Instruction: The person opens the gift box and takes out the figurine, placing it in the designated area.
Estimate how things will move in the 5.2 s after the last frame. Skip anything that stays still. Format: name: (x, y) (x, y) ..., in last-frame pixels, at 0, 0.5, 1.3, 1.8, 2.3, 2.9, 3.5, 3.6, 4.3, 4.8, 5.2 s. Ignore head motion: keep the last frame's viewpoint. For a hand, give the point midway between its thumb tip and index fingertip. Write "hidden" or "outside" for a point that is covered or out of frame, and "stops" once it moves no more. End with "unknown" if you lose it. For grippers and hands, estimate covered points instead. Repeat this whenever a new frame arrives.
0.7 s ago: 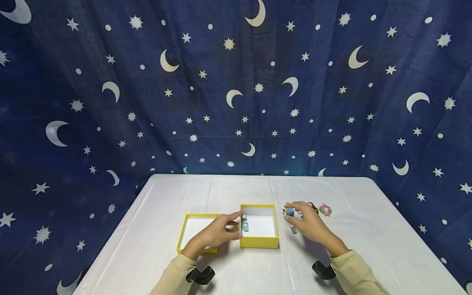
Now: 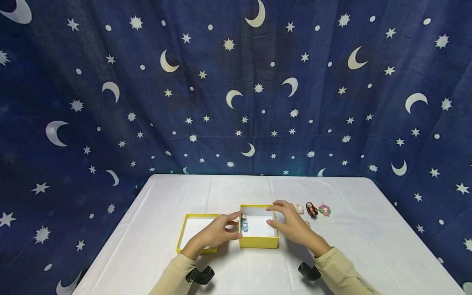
light blue figurine: (245, 227) (245, 227) (245, 227) (245, 227) (245, 227) (245, 226) (245, 220) (246, 218) (254, 204) (258, 201) (265, 202)
right hand: (269, 217) (260, 219) (253, 223) (250, 226) (247, 229) (247, 230) (248, 224) (249, 221) (253, 205) (257, 203) (263, 204)

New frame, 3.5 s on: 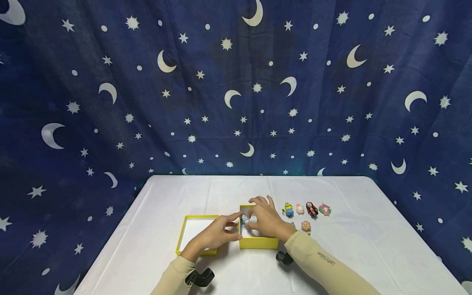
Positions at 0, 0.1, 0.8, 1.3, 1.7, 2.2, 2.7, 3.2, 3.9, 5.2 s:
light blue figurine: (245, 220) (246, 218) (253, 204) (257, 202) (265, 203) (274, 203) (282, 204) (290, 206) (299, 210) (318, 223)
right hand: (248, 225) (249, 222) (252, 206) (257, 203) (262, 204) (273, 205) (282, 206) (290, 207) (301, 210) (319, 225)

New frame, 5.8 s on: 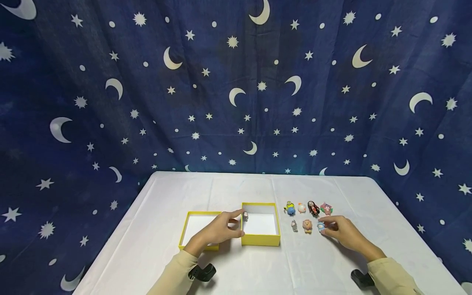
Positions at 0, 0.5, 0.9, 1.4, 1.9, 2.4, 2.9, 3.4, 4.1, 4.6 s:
right hand: (322, 228) (322, 228) (326, 226) (326, 218) (313, 212) (300, 208) (287, 208) (277, 209) (263, 212) (253, 216)

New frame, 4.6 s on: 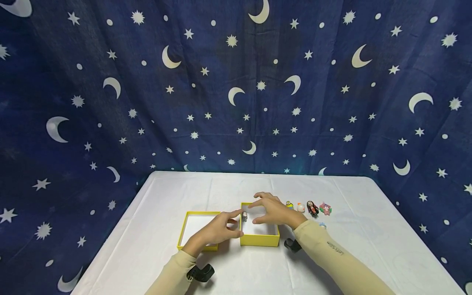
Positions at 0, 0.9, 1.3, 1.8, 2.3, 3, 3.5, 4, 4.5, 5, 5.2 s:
small gray and white figurine: (245, 216) (245, 216) (247, 221) (247, 220) (247, 220) (252, 211) (256, 202) (263, 198) (267, 197) (273, 196) (278, 195)
right hand: (252, 216) (247, 222) (250, 222) (249, 223) (248, 222) (252, 212) (258, 204) (261, 198) (266, 199) (273, 196) (277, 196)

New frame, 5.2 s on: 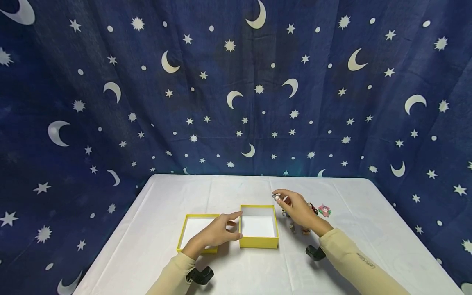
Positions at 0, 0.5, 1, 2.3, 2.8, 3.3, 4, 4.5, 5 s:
small gray and white figurine: (277, 197) (287, 198) (294, 200) (322, 212) (329, 219) (325, 223) (325, 223) (325, 222) (335, 226)
right hand: (276, 198) (286, 200) (294, 202) (323, 213) (330, 220) (334, 227) (330, 224) (332, 223) (340, 226)

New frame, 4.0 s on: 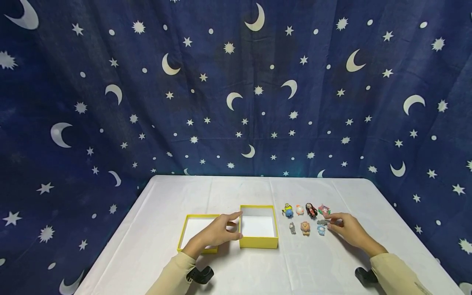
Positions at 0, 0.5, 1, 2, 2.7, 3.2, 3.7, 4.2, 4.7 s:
small gray and white figurine: (323, 222) (324, 222) (335, 226) (333, 228) stops
left hand: (245, 225) (244, 225) (244, 225) (244, 225) (244, 225) (244, 224) (244, 224) (243, 220) (239, 214)
right hand: (330, 224) (332, 223) (340, 226) (333, 230) (333, 231) (333, 230) (335, 228) (336, 220) (332, 212)

